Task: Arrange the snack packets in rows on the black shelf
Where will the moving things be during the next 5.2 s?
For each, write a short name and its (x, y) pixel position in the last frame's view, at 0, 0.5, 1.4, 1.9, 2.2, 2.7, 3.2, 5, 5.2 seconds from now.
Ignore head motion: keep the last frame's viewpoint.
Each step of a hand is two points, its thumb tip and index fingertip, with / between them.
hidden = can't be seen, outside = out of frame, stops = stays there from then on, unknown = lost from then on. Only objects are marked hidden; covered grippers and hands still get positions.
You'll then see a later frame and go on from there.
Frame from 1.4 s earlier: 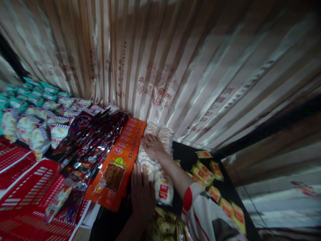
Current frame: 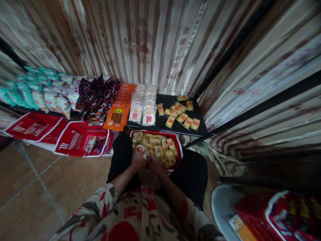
white rice cracker packet with red label: (141, 151) (143, 151) (150, 142) (150, 127) (149, 124) (150, 119) stops
left hand: (145, 159)/(143, 154) (144, 159)/(144, 154) (148, 147)/(146, 142) (146, 135)/(147, 126) (146, 133)/(149, 124) (147, 127)/(150, 121) (145, 125)/(146, 119) (144, 164)/(148, 159) (143, 161)/(146, 153)
right hand: (148, 160)/(145, 159) (149, 154)/(149, 156) (154, 143)/(157, 144) (153, 124)/(155, 124) (153, 121)/(154, 121) (152, 120)/(156, 116) (152, 119)/(156, 114) (150, 159)/(150, 158) unknown

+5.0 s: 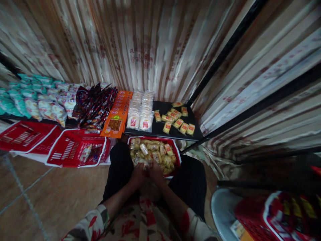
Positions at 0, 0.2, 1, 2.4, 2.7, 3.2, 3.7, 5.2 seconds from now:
white rice cracker packet with red label: (144, 164) (146, 163) (150, 151) (135, 126) (134, 125) (134, 124) (134, 122) (135, 120)
left hand: (143, 172)/(146, 166) (141, 168)/(144, 160) (147, 154)/(146, 152) (136, 130)/(133, 125) (137, 128)/(133, 124) (136, 127)/(133, 122) (137, 127)/(136, 121) (141, 127)/(139, 120)

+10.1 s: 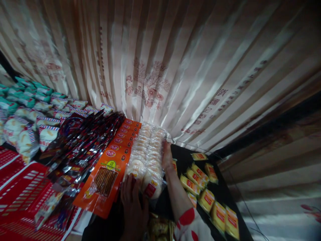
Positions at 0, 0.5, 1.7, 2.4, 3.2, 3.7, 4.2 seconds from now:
small yellow snack packet: (174, 167) (174, 167) (174, 167) (174, 173) (167, 170) (167, 171) (190, 177)
left hand: (140, 193)/(138, 180) (140, 192)/(138, 178) (143, 195)/(136, 180) (142, 199)/(136, 184) outside outside outside
right hand: (170, 142)/(160, 137) (168, 135)/(159, 134) (169, 167)/(163, 159) (176, 174)/(176, 165) (173, 174)/(170, 159) (169, 180)/(169, 169) (198, 190)/(191, 175)

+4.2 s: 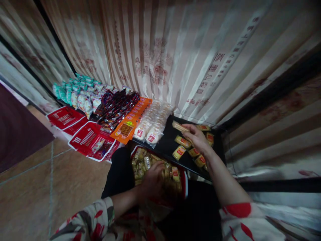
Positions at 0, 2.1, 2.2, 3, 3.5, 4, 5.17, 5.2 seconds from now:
small yellow snack packet: (180, 127) (177, 111) stops
small yellow snack packet: (183, 142) (183, 142) (183, 142) (183, 141) (179, 130) (176, 117) (175, 115) (175, 115)
left hand: (162, 173)/(167, 169) (180, 122)/(182, 121) (180, 127)/(183, 124) (177, 142)/(180, 139) (175, 136)/(174, 132) (177, 127)/(176, 121) (179, 135)/(182, 132) (179, 137)/(182, 134)
right hand: (182, 133)/(181, 127) (181, 119)/(178, 118) (184, 124)/(180, 123) (188, 142)/(182, 138) (181, 130)/(184, 128) (177, 120)/(180, 116) (185, 132)/(180, 129) (185, 134)/(180, 131)

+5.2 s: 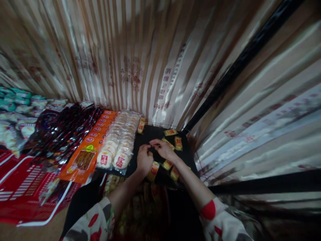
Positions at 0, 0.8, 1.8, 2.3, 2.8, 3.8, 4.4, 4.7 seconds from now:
small yellow snack packet: (153, 171) (150, 167) (141, 130) stops
small yellow snack packet: (163, 149) (163, 149) (163, 149) (163, 149) (162, 151) (148, 154) (140, 136) (139, 132)
left hand: (148, 152)/(151, 147) (148, 174)/(148, 171) (143, 137)/(142, 133) (142, 137)/(141, 133) unknown
right hand: (155, 146)/(149, 144) (155, 173)/(153, 163) (143, 133)/(144, 130) (146, 134)/(147, 132) (164, 154)/(163, 147) (149, 154)/(150, 151) (142, 140)/(142, 137) (141, 137)/(142, 134)

